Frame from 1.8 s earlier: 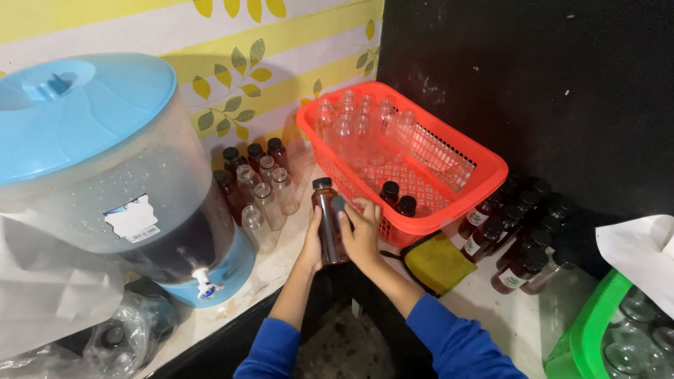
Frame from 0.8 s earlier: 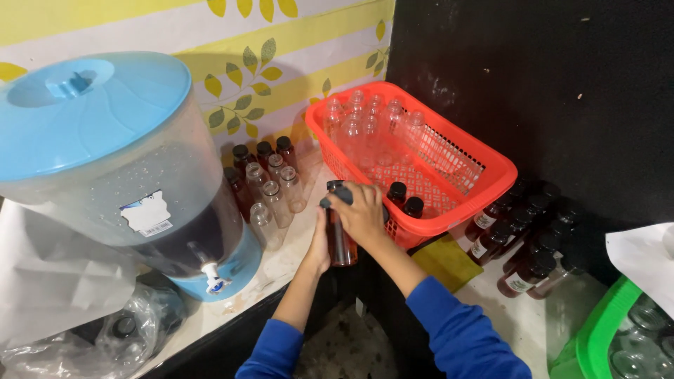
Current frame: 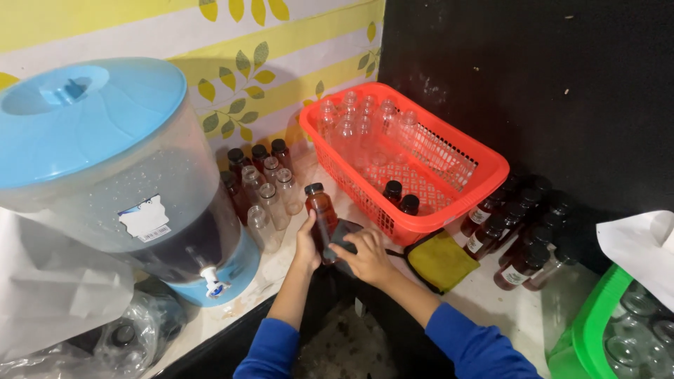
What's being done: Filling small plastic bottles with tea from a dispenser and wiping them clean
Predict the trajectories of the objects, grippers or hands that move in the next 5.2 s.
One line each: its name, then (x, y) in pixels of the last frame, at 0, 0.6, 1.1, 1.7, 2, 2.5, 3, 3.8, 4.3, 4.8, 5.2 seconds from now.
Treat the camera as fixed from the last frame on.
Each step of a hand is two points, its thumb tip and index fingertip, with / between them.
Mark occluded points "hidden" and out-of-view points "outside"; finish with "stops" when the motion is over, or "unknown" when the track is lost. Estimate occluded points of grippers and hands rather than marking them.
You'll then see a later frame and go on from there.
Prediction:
tea-filled plastic bottle with black cap: (321, 222) (340, 235) (325, 226) (326, 224) stops
dark grey wiping cloth: (344, 240) (351, 207) (355, 232) (335, 213) (337, 221) (337, 220) (344, 215) (343, 216) (337, 214) (341, 216) (336, 216)
left hand: (316, 205)/(329, 209) (348, 215)/(340, 215) (342, 234)/(323, 211) (333, 218)/(325, 204) (335, 219)/(327, 205) (329, 222)/(325, 206) (332, 218)/(321, 206) (328, 216)/(318, 209) (331, 212)/(317, 204) (326, 217)/(315, 208) (333, 221)/(320, 206)
right hand: (341, 254)/(331, 247) (352, 204)/(353, 209) (355, 207)/(355, 210) (327, 206)/(332, 200) (329, 213)/(330, 205) (328, 207)/(337, 205) (326, 213)/(331, 209) (325, 212)/(328, 207) (325, 207)/(330, 203) (322, 211)/(326, 207) (330, 205)/(334, 202)

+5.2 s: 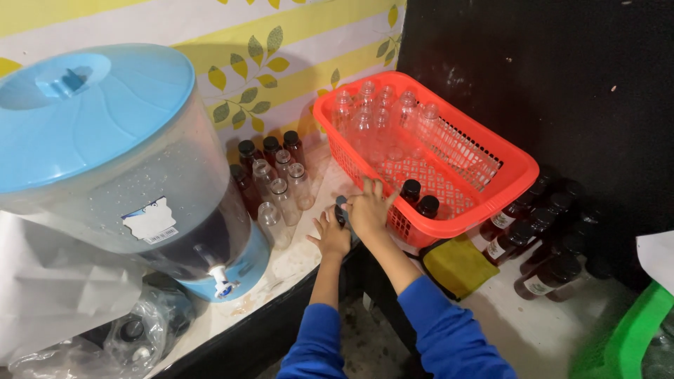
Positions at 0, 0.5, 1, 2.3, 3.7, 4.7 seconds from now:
dark grey wiping cloth: (351, 218) (358, 217) (356, 215) (352, 218) (366, 225) (364, 228)
left hand: (347, 222)/(334, 206) (344, 220)/(330, 209) (348, 220)/(332, 206) (346, 223)/(331, 207) (351, 220)/(338, 208) (333, 202)/(343, 203)
right hand: (345, 206)/(349, 203) (337, 213)/(341, 207) (346, 210)/(356, 204) (335, 205)/(344, 202) (365, 221)/(372, 218) (348, 263)/(341, 256)

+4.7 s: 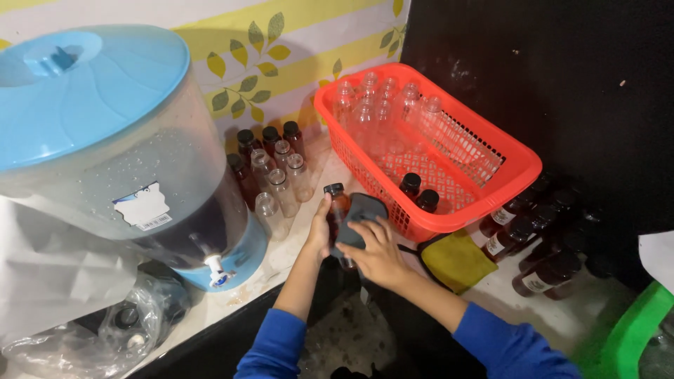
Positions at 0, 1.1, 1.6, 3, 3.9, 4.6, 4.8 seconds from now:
tea-filled plastic bottle with black cap: (338, 223) (325, 219) (342, 227) (339, 210) (337, 230) (344, 237) (350, 229)
dark grey wiping cloth: (361, 219) (368, 233) (356, 250) (360, 234) (365, 210) (403, 229) (380, 221)
left hand: (331, 192)/(342, 194) (311, 186)/(318, 191) (340, 195)/(342, 198) (331, 178)/(337, 188) (346, 207)/(341, 203) (356, 217)/(354, 208) (362, 207)/(360, 196)
right hand: (344, 254)/(337, 246) (374, 210)/(367, 210) (338, 219)/(343, 213) (339, 252)/(335, 244) (364, 193)/(373, 185) (400, 214)/(394, 197) (365, 223)/(367, 212)

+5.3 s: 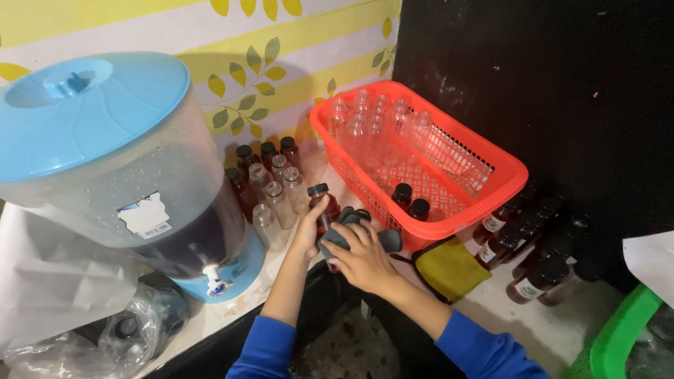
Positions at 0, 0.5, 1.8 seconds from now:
tea-filled plastic bottle with black cap: (325, 223) (341, 236) (349, 242)
dark grey wiping cloth: (353, 232) (350, 218) (368, 208)
left hand: (327, 194)/(326, 197) (330, 197)/(340, 203) (333, 198)/(358, 204)
right hand: (330, 258)/(322, 242) (336, 220)/(345, 199) (349, 209)/(346, 194)

